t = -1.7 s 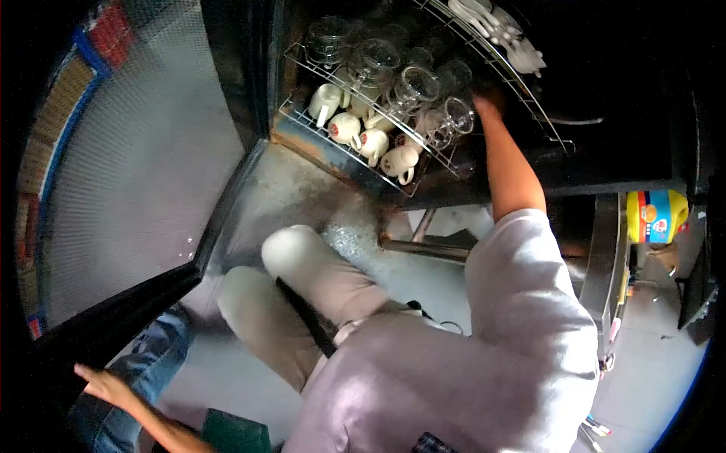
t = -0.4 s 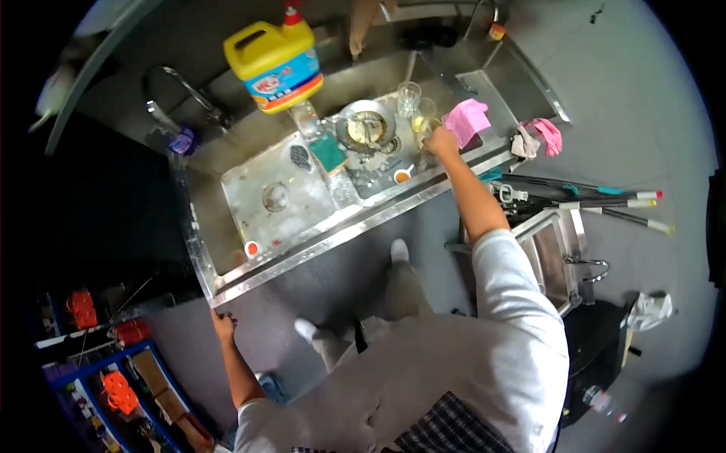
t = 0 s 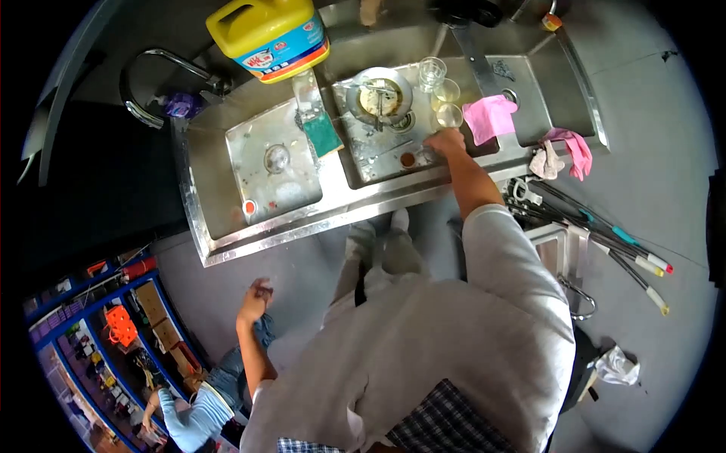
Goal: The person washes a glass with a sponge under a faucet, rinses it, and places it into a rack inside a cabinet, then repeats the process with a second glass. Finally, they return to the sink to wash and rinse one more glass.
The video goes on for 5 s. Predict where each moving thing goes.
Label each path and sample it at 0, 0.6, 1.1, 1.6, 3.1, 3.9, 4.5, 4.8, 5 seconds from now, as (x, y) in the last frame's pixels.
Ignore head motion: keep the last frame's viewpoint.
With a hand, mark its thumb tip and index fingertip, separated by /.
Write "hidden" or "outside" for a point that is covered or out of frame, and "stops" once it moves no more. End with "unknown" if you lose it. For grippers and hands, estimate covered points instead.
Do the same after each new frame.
tall clear drinking glass: hidden (274, 145) (220, 159) (205, 149) (212, 148) (208, 156) (208, 168) (214, 166) (226, 175)
green and yellow sponge: (322, 136) (322, 136) (322, 136) (322, 136) hidden hidden (310, 131) (304, 122) (292, 139)
left hand: (267, 292)/(267, 279) (270, 174)/(265, 137) (203, 162)/(225, 148) (201, 148)/(216, 132) (222, 167)/(201, 145) (220, 172)/(201, 153) (220, 186)/(203, 164) (221, 187)/(207, 163) (223, 197)/(216, 174)
right hand: (429, 143)/(450, 131) (290, 125)/(299, 104) (200, 108)/(202, 105) (202, 149)/(196, 125) (219, 138)/(218, 130) (199, 116)/(201, 105) (290, 139)/(296, 108) (289, 128)/(297, 107) (275, 126)/(279, 129)

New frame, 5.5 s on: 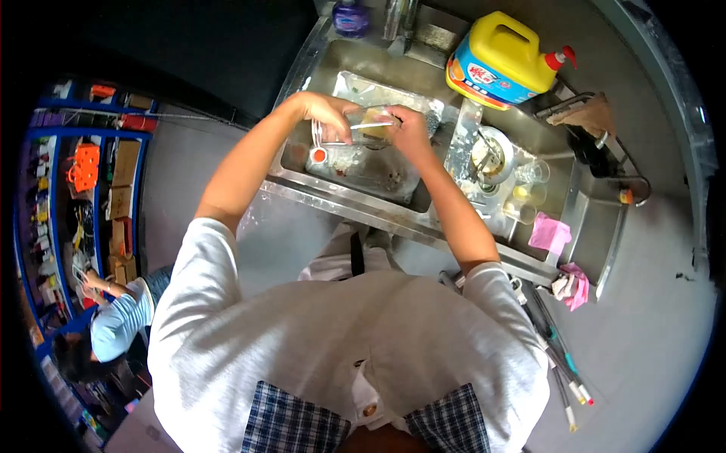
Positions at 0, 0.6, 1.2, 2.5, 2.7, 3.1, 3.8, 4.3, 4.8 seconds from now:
tall clear drinking glass: (353, 129) (357, 122) (382, 118) (391, 132) (398, 120) (396, 130) (393, 138) (401, 145) (409, 150)
green and yellow sponge: (375, 123) (382, 127) (391, 113) (399, 134) (405, 123) (401, 136) (398, 136) (411, 149) (434, 161)
left hand: (344, 143)/(360, 129) (347, 130)/(370, 120) (373, 141)/(391, 117) (379, 152)/(390, 122) (383, 131)/(396, 101) (382, 139)/(403, 110) (374, 155)/(403, 127) (379, 158)/(409, 128) (398, 169)/(426, 140)
right hand: (378, 122)/(381, 115) (393, 127)/(378, 116) (397, 108)/(397, 106) (403, 123)/(398, 119) (406, 122)/(399, 108) (411, 133)/(396, 115) (424, 157)/(397, 128) (432, 165)/(397, 131) (444, 160)/(404, 137)

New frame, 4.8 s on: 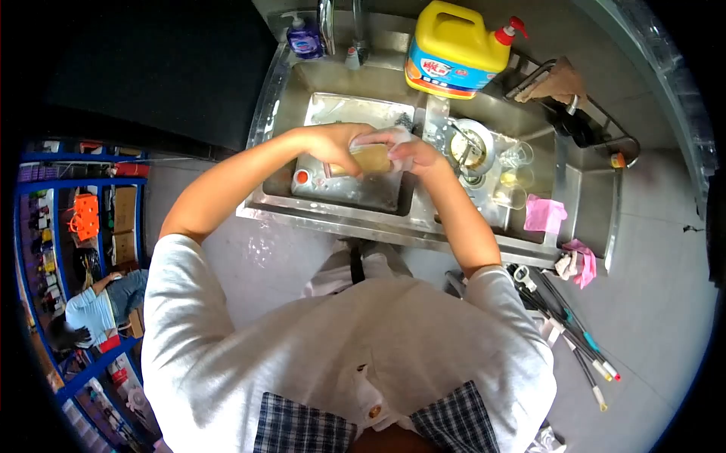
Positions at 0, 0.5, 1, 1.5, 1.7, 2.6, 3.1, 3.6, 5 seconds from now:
tall clear drinking glass: (366, 155) (370, 139) (349, 113) (353, 137) (351, 132) (385, 136) (372, 118) (383, 109) (390, 117)
green and yellow sponge: (372, 160) (384, 141) (362, 105) (370, 111) (368, 106) (427, 104) (392, 109) (404, 113) (414, 118)
left hand: (358, 175)/(383, 143) (360, 176)/(364, 123) (354, 146)/(350, 100) (356, 152)/(354, 124) (353, 139)/(359, 124) (387, 124)/(387, 119) (367, 109)/(378, 107) (370, 99)/(382, 91) (384, 95)/(398, 93)
right hand: (398, 158)/(359, 144) (408, 132)/(408, 119) (364, 81)/(370, 84) (363, 89)/(371, 103) (368, 84)/(372, 97) (443, 89)/(437, 84) (379, 124)/(383, 99) (402, 114)/(408, 94) (423, 119)/(436, 83)

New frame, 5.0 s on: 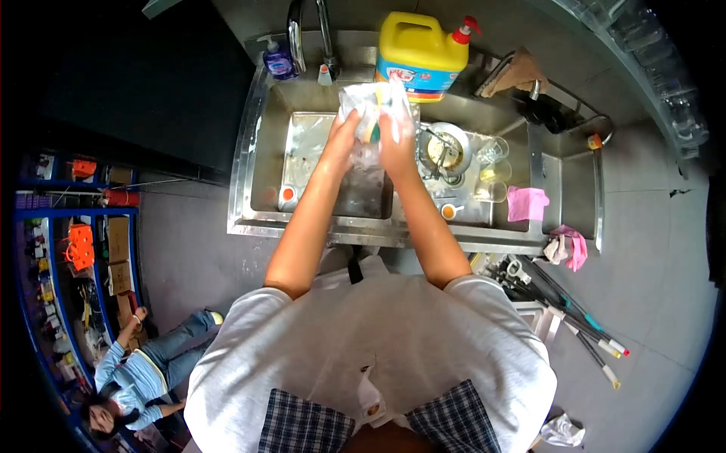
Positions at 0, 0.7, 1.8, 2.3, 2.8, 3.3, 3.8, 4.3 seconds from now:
tall clear drinking glass: (360, 122) (341, 126) (347, 159) (307, 120) (322, 107) (307, 143) (315, 137) (325, 117)
green and yellow sponge: (378, 118) (357, 145) (404, 145) (406, 152) stops
left hand: (352, 103)/(365, 100) (333, 118)/(352, 111) (334, 138)/(355, 141) (321, 123)/(305, 101) (326, 122)/(312, 85) (315, 141)/(303, 119) (333, 135)/(319, 104) (334, 126)/(316, 94)
right hand: (385, 118)/(394, 85) (369, 146)/(362, 117) (405, 152)/(413, 135) (317, 79)/(322, 71) (332, 101)/(323, 103) (300, 87)/(297, 89) (310, 85)/(308, 95) (337, 103)/(328, 110)

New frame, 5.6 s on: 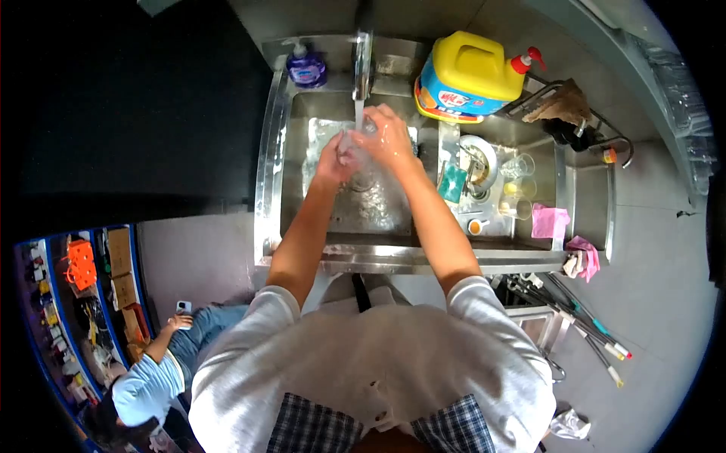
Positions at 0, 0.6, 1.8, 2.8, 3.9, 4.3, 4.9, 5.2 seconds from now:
steel wool scrubber: (411, 151) (411, 151) (411, 151) (394, 152) (363, 143) (366, 140) (369, 138) (372, 142)
left hand: (334, 134)/(350, 135) (372, 157)/(354, 120) (377, 159)/(365, 117) (350, 176)/(336, 163) (354, 162)/(360, 139) (351, 162)/(363, 135) (346, 163)/(356, 132) (348, 158)/(353, 124)
right hand: (358, 131)/(368, 115) (369, 145)/(355, 144) (383, 136)/(370, 137) (394, 142)/(404, 138) (368, 148)/(353, 137) (381, 146)/(363, 133) (365, 146)/(363, 129) (373, 119)/(374, 124)

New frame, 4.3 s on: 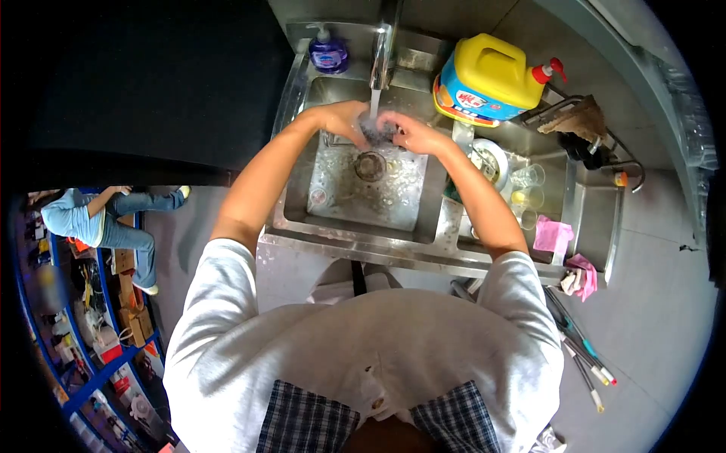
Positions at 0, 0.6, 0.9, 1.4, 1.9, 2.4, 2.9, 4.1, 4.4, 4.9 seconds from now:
tall clear drinking glass: (361, 131) (368, 126) (374, 132) (375, 130) (364, 140) (371, 144) (375, 130) (379, 132) (374, 126) (372, 123)
steel wool scrubber: (379, 129) (382, 126) (385, 131) (386, 125) (374, 142) (374, 143) (385, 133) (463, 138) stops
left hand: (362, 149)/(377, 124) (357, 149)/(370, 121) (360, 145)/(368, 112) (366, 147)/(370, 112) (355, 161)/(381, 135) (361, 159)/(385, 127) (360, 145)/(380, 111) (384, 161)/(372, 121) (389, 154)/(371, 117) (384, 147)/(370, 115)
right hand: (394, 137)/(377, 122) (377, 135)/(377, 119) (389, 110)/(389, 115) (390, 99)/(389, 111) (387, 133)/(367, 128) (401, 140)/(375, 131) (390, 124)/(381, 118) (455, 142)/(467, 132) (415, 127)/(414, 118) (356, 141)/(379, 112)

